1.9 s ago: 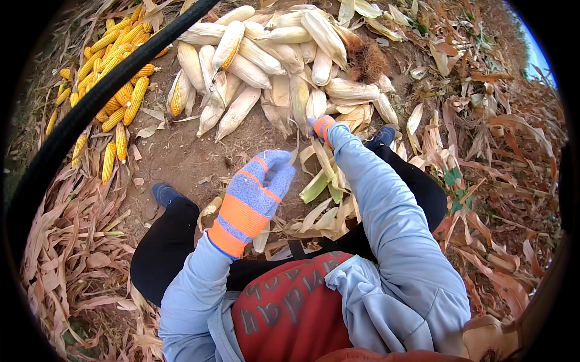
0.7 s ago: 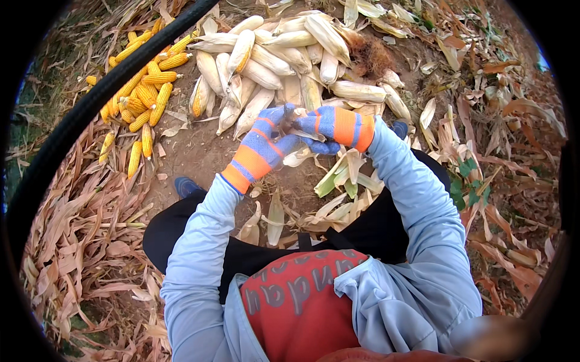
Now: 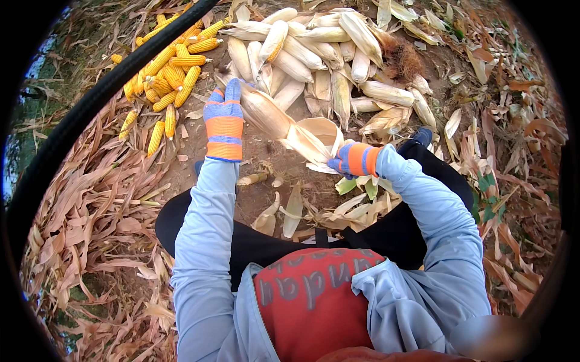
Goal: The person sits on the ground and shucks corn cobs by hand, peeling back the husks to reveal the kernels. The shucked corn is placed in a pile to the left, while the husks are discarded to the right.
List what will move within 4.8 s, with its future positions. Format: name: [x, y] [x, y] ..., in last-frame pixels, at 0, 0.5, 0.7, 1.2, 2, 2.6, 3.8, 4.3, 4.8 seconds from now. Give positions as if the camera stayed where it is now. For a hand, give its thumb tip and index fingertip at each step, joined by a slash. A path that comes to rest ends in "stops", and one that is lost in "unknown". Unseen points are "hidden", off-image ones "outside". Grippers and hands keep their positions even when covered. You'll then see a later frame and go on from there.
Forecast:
first ear of corn: [264, 110] [253, 110] [270, 114] [305, 117] [369, 84] [319, 104] [281, 98] [310, 117] [278, 119]
left hand: [236, 81]/[236, 90] [229, 82]/[225, 96] [250, 84]/[246, 102] [301, 98]/[295, 111] [299, 149]/[294, 143] [332, 130]/[318, 107] [273, 90]/[272, 90] [289, 90]/[291, 87] [262, 81]/[270, 80]
right hand: [333, 163]/[346, 171] [353, 145]/[363, 139] [346, 99]/[352, 80] [298, 112]/[308, 102] [402, 52]/[393, 48] [322, 87]/[311, 77] [287, 161]/[296, 154] [286, 184]/[292, 172] [303, 169]/[317, 161]

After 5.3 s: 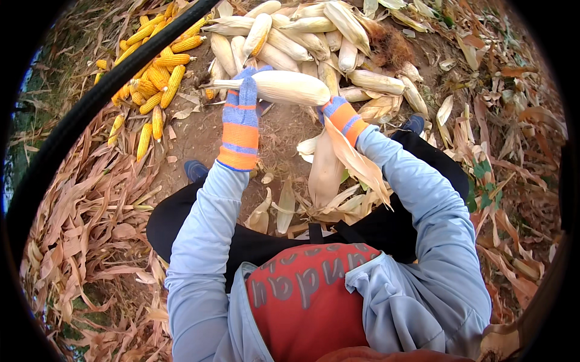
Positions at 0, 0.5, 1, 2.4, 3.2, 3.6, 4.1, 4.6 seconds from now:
first ear of corn: [283, 88] [275, 135] [276, 131] [263, 133] [263, 139] [265, 147] [271, 139] [275, 139]
bunch of dry corn husks: hidden hidden hidden [346, 114] [368, 96] [387, 89] [397, 110] [388, 133]
tuft of brown corn silk: hidden hidden hidden hidden [253, 98] [278, 98] [282, 91] [278, 93]
left hand: [246, 80]/[254, 71] [250, 88]/[276, 101] [216, 88]/[266, 87] [233, 83]/[249, 85] [267, 90]/[268, 82] [274, 94]/[275, 95] [273, 88]/[273, 87] [278, 87]/[277, 84]
right hand: [319, 110]/[317, 109] [295, 187]/[295, 177] [299, 174]/[290, 162] [360, 73]/[346, 91] [373, 66]/[371, 79] [393, 58]/[385, 67] [398, 85]/[399, 95] [392, 103]/[388, 123]

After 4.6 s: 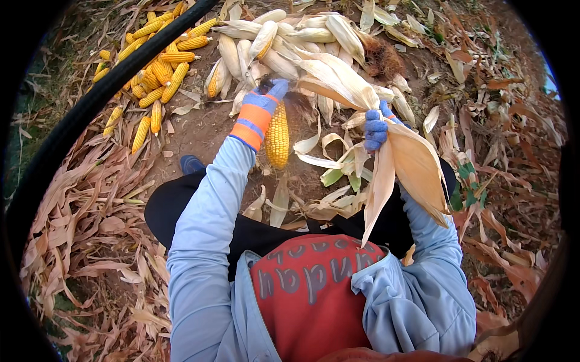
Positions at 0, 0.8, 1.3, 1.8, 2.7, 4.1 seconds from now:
first ear of corn: [277, 132] [274, 153] [274, 158] [271, 157] [275, 151] [333, 132]
bunch of dry corn husks: [381, 127] [394, 100] [389, 103] [383, 102] [450, 104] [446, 134]
tuft of brown corn silk: [283, 91] [310, 133] [311, 141] [297, 127] [290, 110] [252, 105]
left hand: [284, 84]/[282, 83] [308, 111]/[303, 115] [314, 122]/[313, 121] [297, 114]/[296, 106] [291, 102]/[291, 105] [219, 75]/[237, 88]
right hand: [384, 102]/[381, 118] [401, 76]/[391, 86] [395, 80]/[381, 83] [393, 73]/[378, 81] [472, 96]/[461, 88] [330, 126]/[326, 134]

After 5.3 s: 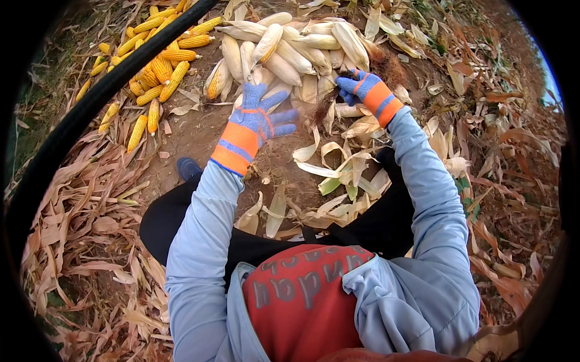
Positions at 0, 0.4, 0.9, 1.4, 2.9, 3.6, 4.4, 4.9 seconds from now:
second ear of corn: [276, 93] [276, 93] [276, 93] [276, 93] [276, 93] [263, 111] [335, 156] [334, 133]
tuft of brown corn silk: [323, 107] [383, 67] hidden hidden hidden hidden hidden hidden
corn stalk stub with pale husk: hidden hidden hidden hidden hidden hidden [331, 78] [318, 76]
left hand: [250, 82]/[268, 86] [268, 86]/[276, 90] [274, 92]/[286, 96] [273, 91]/[285, 97] [220, 109]/[217, 100] [226, 123]/[226, 109] [312, 166]/[308, 129] [325, 150]/[311, 121]
right hand: [339, 82]/[338, 83] [410, 53]/[407, 52] [375, 85]/[382, 87] [379, 80]/[376, 82] [286, 118]/[284, 110] [280, 116]/[279, 112] [341, 86]/[320, 79] [339, 84]/[316, 91]

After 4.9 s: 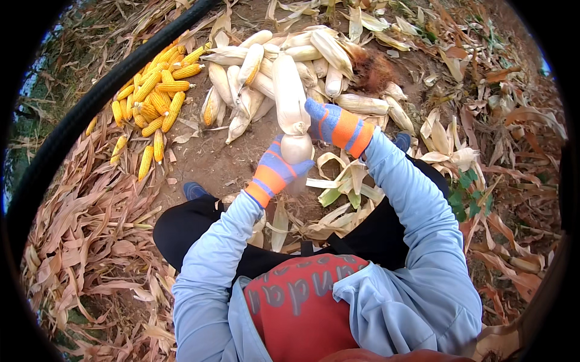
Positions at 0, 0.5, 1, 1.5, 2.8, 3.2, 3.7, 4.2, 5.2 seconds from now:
second ear of corn: [296, 150] [301, 151] [295, 126] [271, 120] [262, 110] [326, 123] [297, 128] [304, 137] [295, 162]
corn stalk stub with pale husk: [289, 92] [307, 80] [323, 54] [312, 51] [314, 49] [344, 56] [300, 67] [296, 56] [264, 72]
left hand: [311, 164]/[297, 137] [314, 165]/[302, 137] [304, 142]/[285, 131] [244, 113]/[273, 107] [231, 105]/[256, 96] [307, 140]/[291, 122] [315, 136]/[298, 115] [324, 141]/[311, 122] [311, 160]/[303, 146]
right hand: [308, 97]/[292, 107] [298, 100]/[291, 111] [317, 70]/[305, 81] [304, 82]/[288, 86] [319, 82]/[311, 79] [338, 66]/[320, 74] [305, 80]/[286, 87] [305, 88]/[289, 98] [298, 118]/[301, 118]

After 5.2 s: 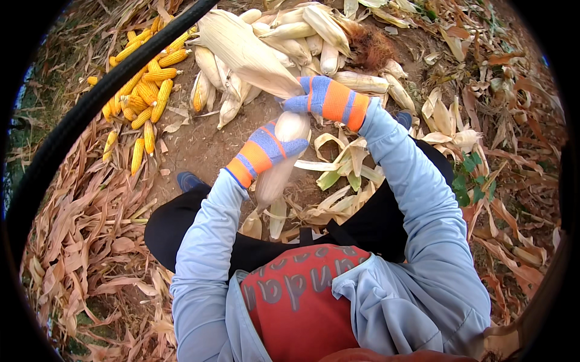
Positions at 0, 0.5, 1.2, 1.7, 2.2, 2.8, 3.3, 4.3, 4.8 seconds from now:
second ear of corn: [283, 156] [289, 173] [273, 141] [289, 109] [280, 124] [283, 124] [272, 117] [241, 109] [212, 115]
corn stalk stub with pale husk: [246, 52] [194, 118] hidden hidden hidden hidden hidden hidden hidden
single tan husk leaf: hidden hidden hidden hidden hidden hidden [275, 84] [300, 106] [276, 132]
left hand: [305, 145]/[295, 129] [299, 115]/[285, 112] [235, 107]/[261, 109] [275, 124]/[277, 119] [294, 132]/[274, 113] [291, 134]/[278, 111] [293, 127]/[279, 112] [247, 107]/[229, 97] [194, 100]/[196, 96]
right hand: [287, 100]/[291, 99] [276, 112]/[267, 101] [278, 142]/[255, 120] [278, 112]/[299, 97] [281, 96]/[285, 99] [289, 93]/[291, 99] [280, 103]/[283, 108] [306, 78]/[300, 79] [283, 128]/[287, 134]

